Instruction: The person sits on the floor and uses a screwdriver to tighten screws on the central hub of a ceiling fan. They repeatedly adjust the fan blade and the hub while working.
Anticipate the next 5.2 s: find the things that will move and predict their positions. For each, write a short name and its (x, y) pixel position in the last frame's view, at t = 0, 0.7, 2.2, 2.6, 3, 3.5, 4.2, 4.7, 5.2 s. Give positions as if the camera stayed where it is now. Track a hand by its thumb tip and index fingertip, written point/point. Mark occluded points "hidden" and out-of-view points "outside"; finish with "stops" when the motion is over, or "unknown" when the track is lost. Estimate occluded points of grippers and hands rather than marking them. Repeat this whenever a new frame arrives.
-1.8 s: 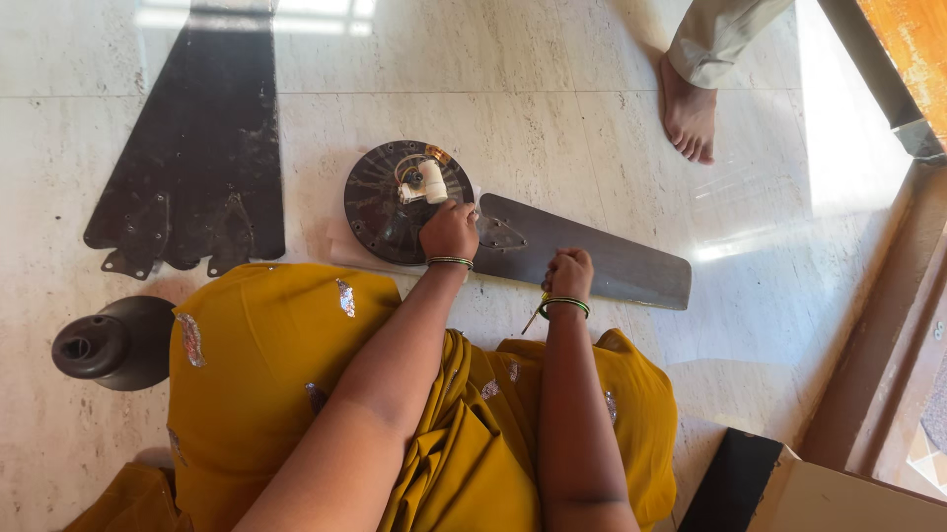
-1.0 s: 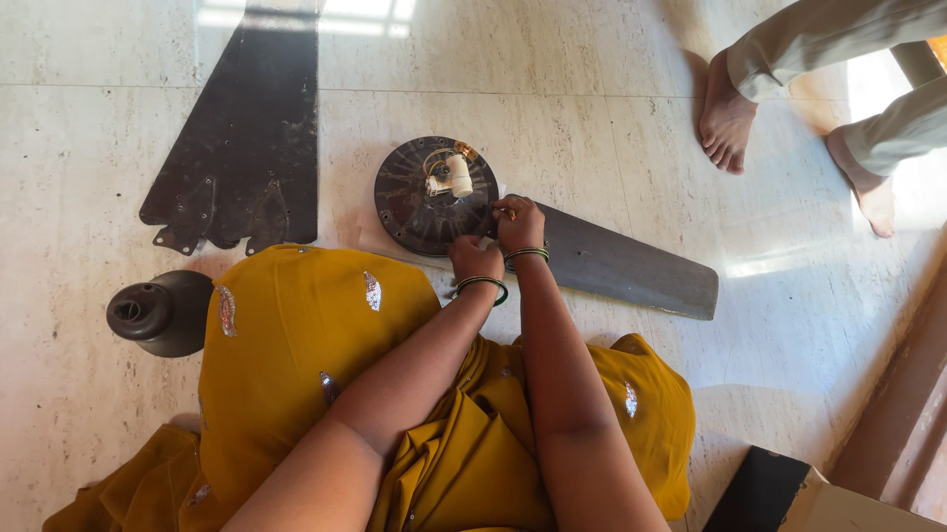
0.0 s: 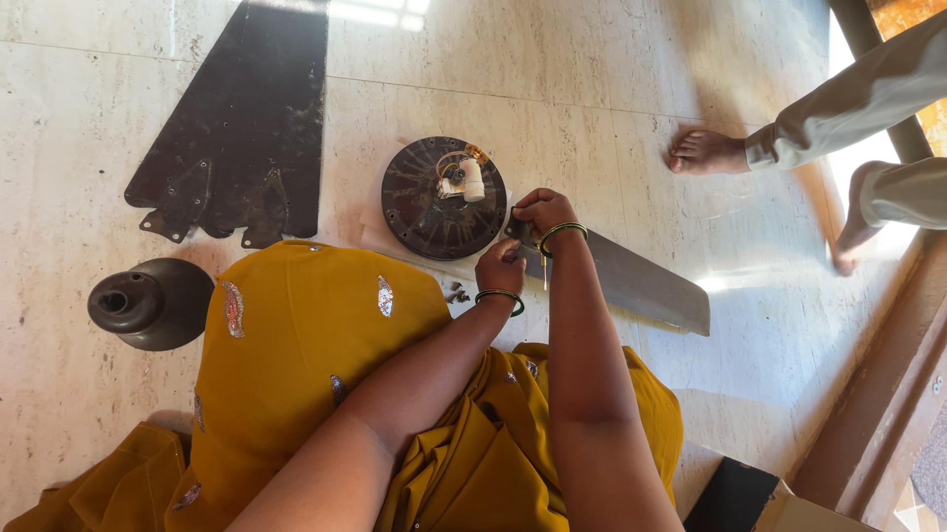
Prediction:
yellow-handled screwdriver: (545, 257) hidden (526, 261) (526, 265) (521, 274) (553, 228) (538, 208) (535, 202) (532, 202)
left hand: (524, 260)/(516, 242) (515, 260)/(509, 244) (502, 246)/(492, 232) (502, 224)/(498, 217) stops
right hand: (516, 212)/(523, 208) (510, 216)/(511, 210) (505, 215)/(510, 212) (504, 215)/(511, 214) (504, 219)/(508, 216) (565, 216)/(575, 202) (542, 196)/(559, 195) (530, 190)/(552, 188) (525, 191)/(548, 187)

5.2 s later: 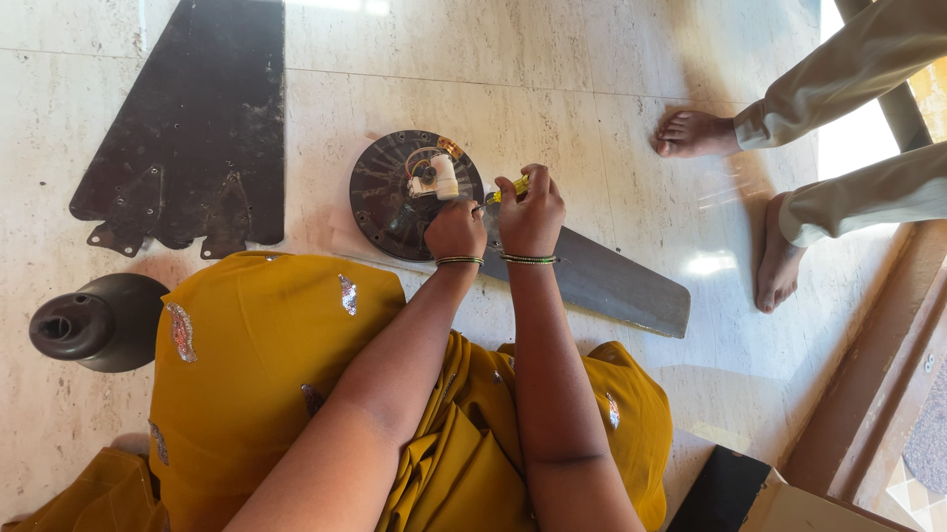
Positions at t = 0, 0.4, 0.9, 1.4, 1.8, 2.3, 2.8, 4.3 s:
yellow-handled screwdriver: (507, 191) (502, 191) (495, 190) (532, 201) (561, 210) (500, 273) (515, 273) (524, 258)
left hand: (478, 211)/(473, 206) (477, 212)/(474, 206) (478, 210)/(475, 204) (476, 210)/(476, 206) (475, 208)/(475, 208) (474, 210)/(474, 203) (473, 208)/(473, 203) (441, 219)/(442, 217)
right hand: (499, 179)/(524, 174) (483, 175)/(505, 167) (499, 188)/(507, 173) (488, 186)/(510, 175) (582, 198)/(590, 200) (508, 256)/(515, 255) (535, 244)/(531, 245) (513, 266)/(511, 263)

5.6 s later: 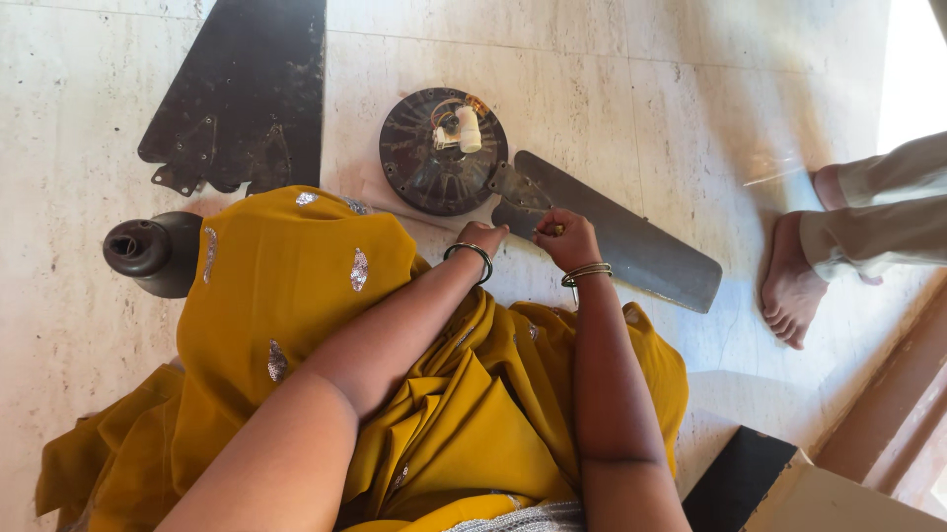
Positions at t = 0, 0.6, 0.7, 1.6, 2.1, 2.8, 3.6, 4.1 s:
yellow-handled screwdriver: (565, 259) (553, 206) (553, 205) (554, 176) (555, 222) (541, 221) (526, 219) (524, 223)
left hand: (510, 227)/(494, 246) (527, 227)/(525, 231) (528, 228)/(525, 233) (533, 231)/(528, 235) (533, 222)/(526, 232) (526, 215)/(524, 220) (503, 187)/(495, 177) (501, 167)/(497, 166)
right hand: (534, 238)/(541, 232) (526, 172)/(535, 169) (523, 172)/(531, 169) (530, 177)/(532, 169) (522, 166)/(521, 163) (508, 167)/(517, 166) stops

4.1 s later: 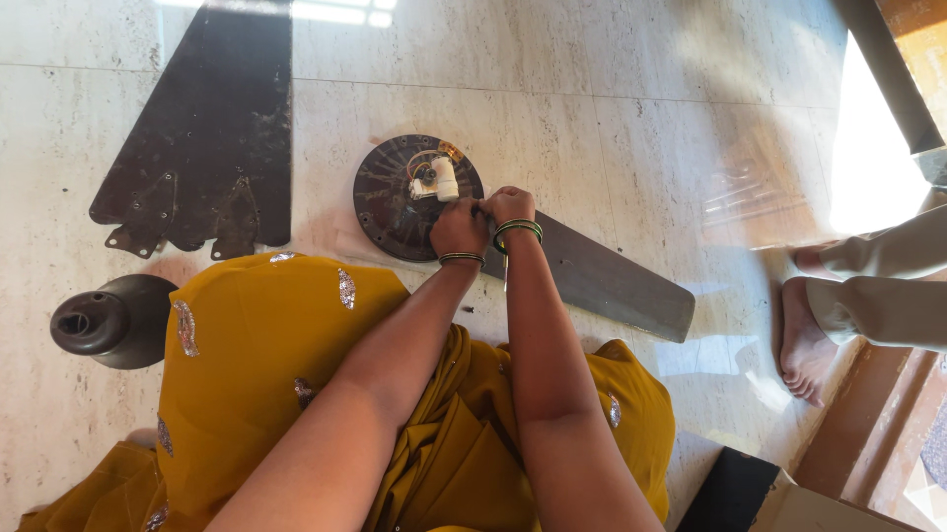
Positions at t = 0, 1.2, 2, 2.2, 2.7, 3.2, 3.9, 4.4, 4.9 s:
yellow-handled screwdriver: (505, 260) (502, 263) (506, 262) (506, 265) (529, 233) (520, 195) (510, 189) (501, 193) (504, 186)
right hand: (484, 201)/(490, 204) (484, 200)/(488, 201) (487, 202)/(488, 207) (483, 204)/(488, 209) (546, 209)/(550, 185) (532, 189)/(540, 173) (522, 186)/(521, 172) (510, 190)/(504, 177) (495, 176)/(520, 173)

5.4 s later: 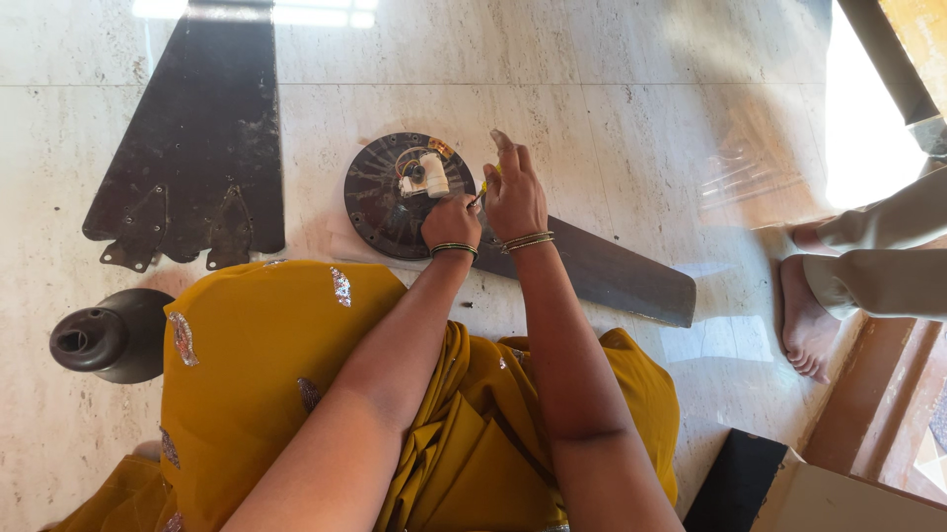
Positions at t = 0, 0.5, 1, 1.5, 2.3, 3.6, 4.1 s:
left hand: (475, 208)/(472, 200) (478, 212)/(473, 189) (480, 185)/(489, 179) (486, 190)/(492, 181) (488, 183)/(497, 174) (490, 184)/(502, 134) (487, 187)/(501, 137)
right hand: (492, 171)/(499, 141) (486, 178)/(497, 162) (489, 174)/(495, 148) (488, 175)/(504, 174) (492, 182)/(503, 173) (507, 182)/(499, 171) (493, 172)/(512, 159)

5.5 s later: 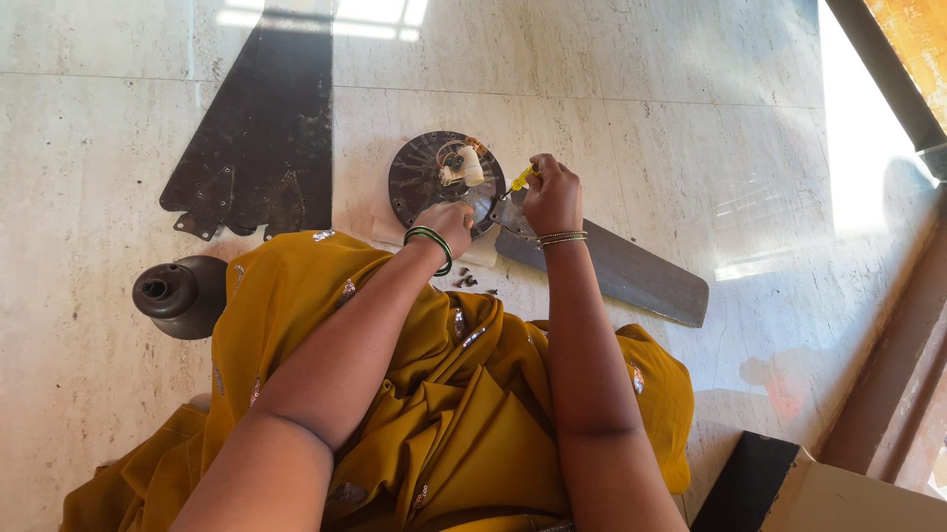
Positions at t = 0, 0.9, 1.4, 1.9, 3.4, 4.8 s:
left hand: (469, 222)/(469, 214) (474, 267)/(462, 221) (476, 267)/(461, 222) unknown

